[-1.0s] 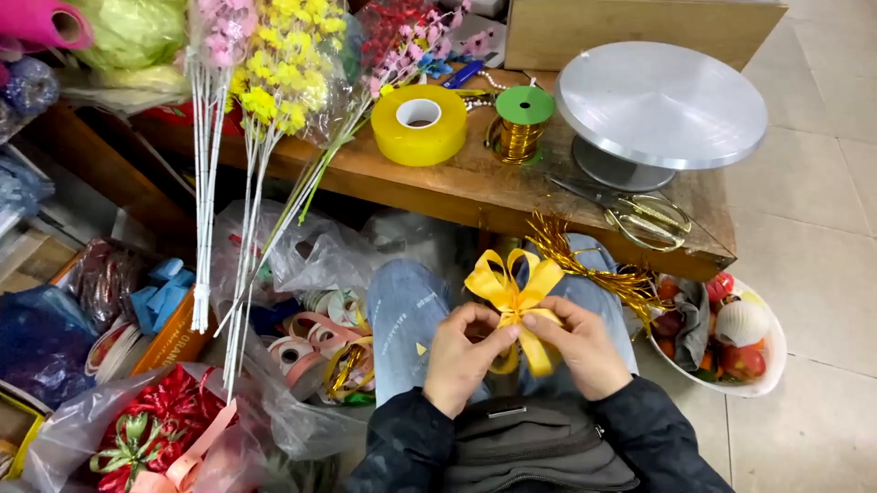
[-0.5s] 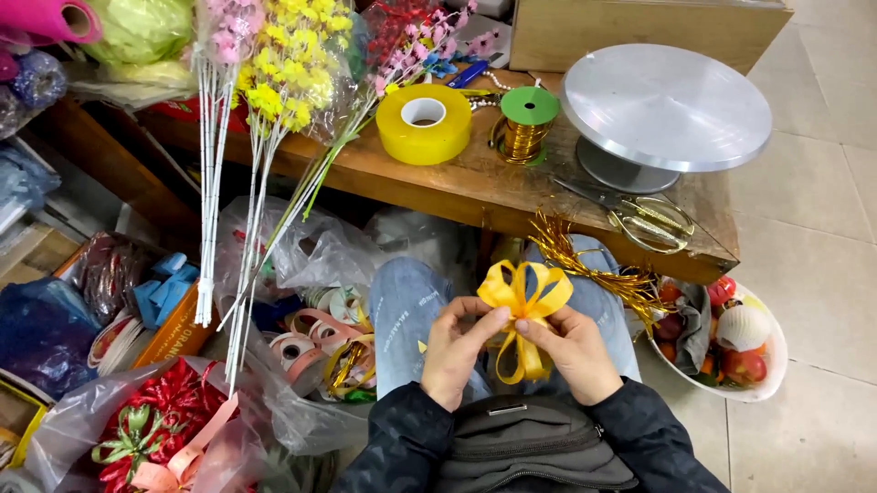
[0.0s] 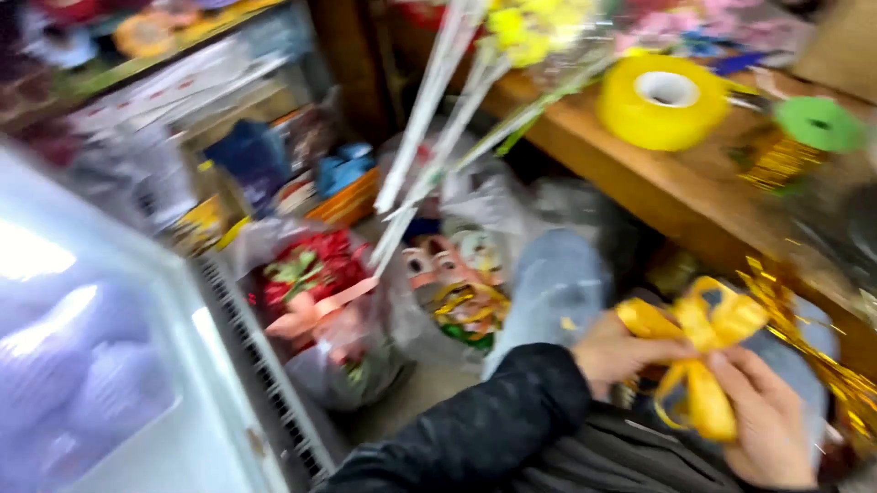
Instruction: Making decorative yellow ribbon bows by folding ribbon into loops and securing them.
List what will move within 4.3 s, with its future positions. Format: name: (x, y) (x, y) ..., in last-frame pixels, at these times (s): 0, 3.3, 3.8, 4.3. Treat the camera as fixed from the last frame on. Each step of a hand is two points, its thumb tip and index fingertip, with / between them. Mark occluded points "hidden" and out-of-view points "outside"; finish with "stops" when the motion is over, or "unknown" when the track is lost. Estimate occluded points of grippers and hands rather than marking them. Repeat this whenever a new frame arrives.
yellow ribbon bow: (699, 349) hidden (341, 247) (341, 247)
bundle of gold twist ties: (809, 349) outside hidden hidden
right hand: (710, 360)/(708, 353) outside unknown

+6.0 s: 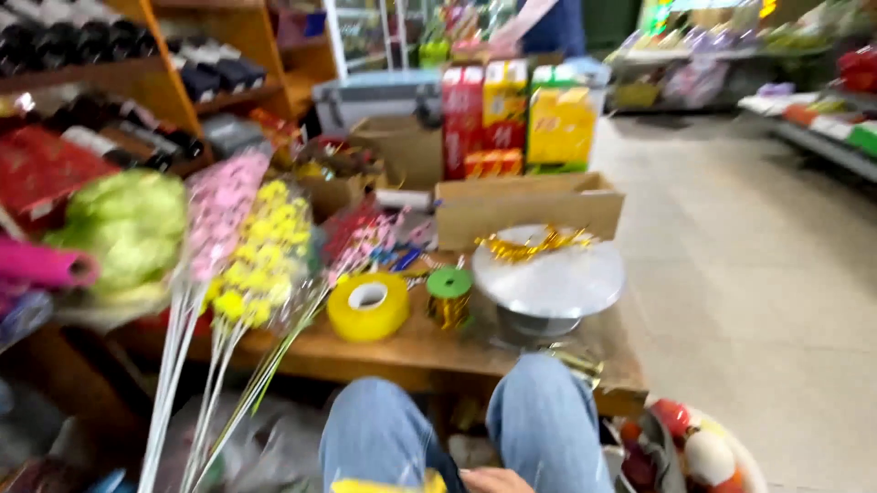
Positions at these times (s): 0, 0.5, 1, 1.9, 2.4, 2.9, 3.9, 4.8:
long yellow ribbon: hidden hidden (619, 475) (446, 404) (465, 428) (465, 437) (444, 442) (447, 442)

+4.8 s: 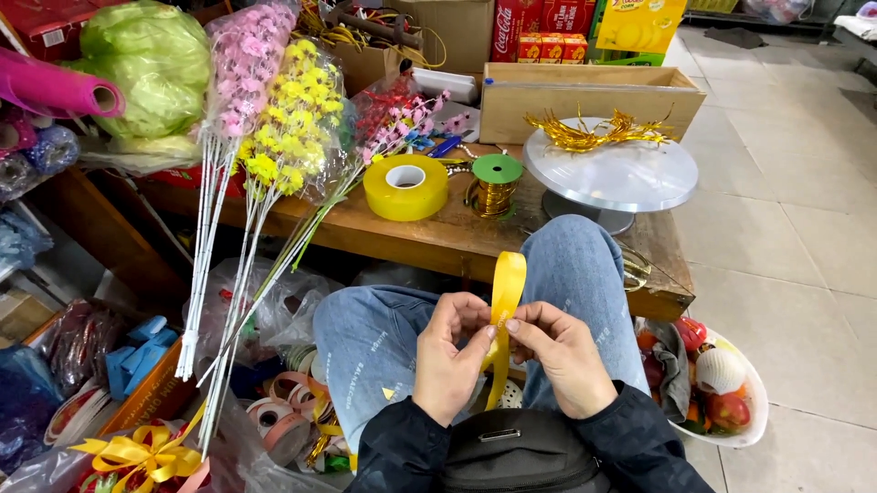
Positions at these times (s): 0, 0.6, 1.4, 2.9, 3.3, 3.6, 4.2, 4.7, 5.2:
long yellow ribbon: (503, 315) (505, 321) (522, 346) (524, 333) (559, 299) (574, 285) (538, 307) (508, 325) (533, 314)
left hand: (494, 330)/(488, 313) (499, 335)/(510, 312) (521, 359)/(528, 322) (484, 346)/(480, 317) (464, 349)/(458, 351) (472, 344)/(520, 367) (386, 345)/(387, 347) (366, 351)/(358, 356) (489, 250)/(474, 224)
right hand: (510, 324)/(508, 326) (511, 327)/(511, 329) (515, 343)/(509, 336) (522, 327)/(514, 326) (562, 292)/(556, 289) (588, 276)/(587, 274) (546, 298)/(539, 296) (510, 315)/(504, 309) (535, 305)/(532, 301)

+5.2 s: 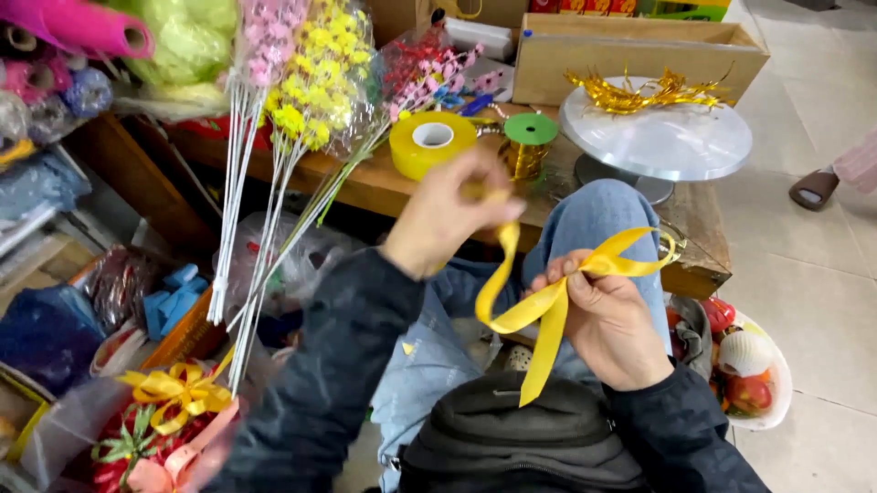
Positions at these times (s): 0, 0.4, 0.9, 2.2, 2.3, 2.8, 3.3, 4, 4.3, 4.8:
long yellow ribbon: (565, 281) (558, 285) (556, 285) (510, 308) (510, 308) (508, 309) (505, 305) (511, 311) (513, 313) (576, 310)
left hand: (524, 211)/(509, 182) (462, 266)/(453, 252) (437, 276)/(432, 263) (489, 322)/(489, 292) (493, 324)/(493, 292) (494, 325)/(495, 288) (496, 325)/(496, 282) (506, 335)/(505, 285) (505, 338)/(509, 287) (470, 326)/(484, 306)
right hand: (567, 273)/(563, 268) (563, 275)/(558, 271) (562, 283)/(558, 279) (499, 306)/(486, 302) (501, 306)/(487, 302) (499, 307)/(489, 301) (492, 304)/(487, 292) (501, 313)/(493, 298) (498, 317)/(497, 306) (585, 314)/(573, 317)

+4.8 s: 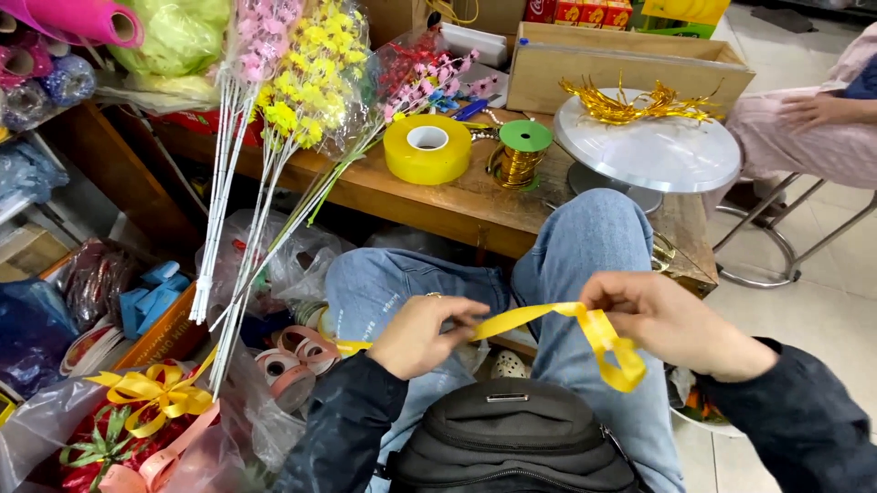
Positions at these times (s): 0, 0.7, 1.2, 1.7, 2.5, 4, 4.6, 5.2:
long yellow ribbon: (582, 318) (639, 258) (614, 276) (601, 301) (543, 303) (516, 296) (516, 299) (519, 304)
left hand: (473, 332)/(487, 312) (442, 264)/(470, 209) (467, 288)/(493, 285) (443, 317)/(469, 288) (455, 310)/(477, 301) (498, 326)/(506, 277) (490, 314)/(507, 286) (494, 321)/(512, 285)
right hand: (591, 322)/(579, 325) (689, 257)/(667, 251) (611, 289)/(603, 280) (590, 327)/(583, 312) (523, 312)/(517, 297) (507, 302)/(502, 290) (504, 303)/(498, 295) (503, 312)/(499, 300)

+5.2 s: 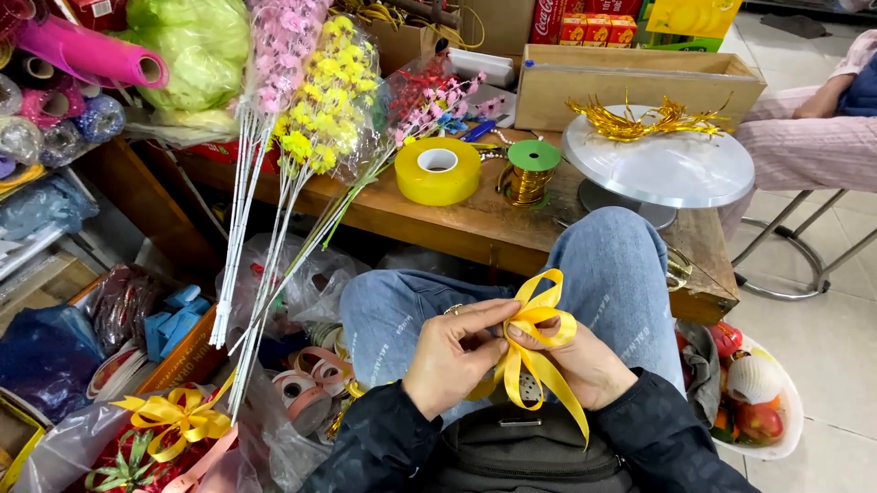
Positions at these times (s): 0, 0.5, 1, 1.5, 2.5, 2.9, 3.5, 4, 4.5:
long yellow ribbon: (528, 326) (533, 315) (588, 285) (602, 345) (528, 339) (519, 342) (511, 342) stops
left hand: (502, 344)/(519, 307) (493, 334)/(507, 292) (436, 350)/(468, 353) (408, 337)/(418, 334) (482, 343)/(479, 314) (491, 356)/(484, 314) (496, 358)/(493, 316) (493, 361)/(501, 319) (496, 363)/(505, 321)
right hand: (512, 333)/(508, 321) (529, 314)/(523, 306) (590, 275)/(594, 268) (594, 342)/(597, 339) (509, 339)/(501, 326) (498, 343)/(492, 335) (487, 343)/(486, 331) (491, 351)/(488, 329) (493, 351)/(487, 331)

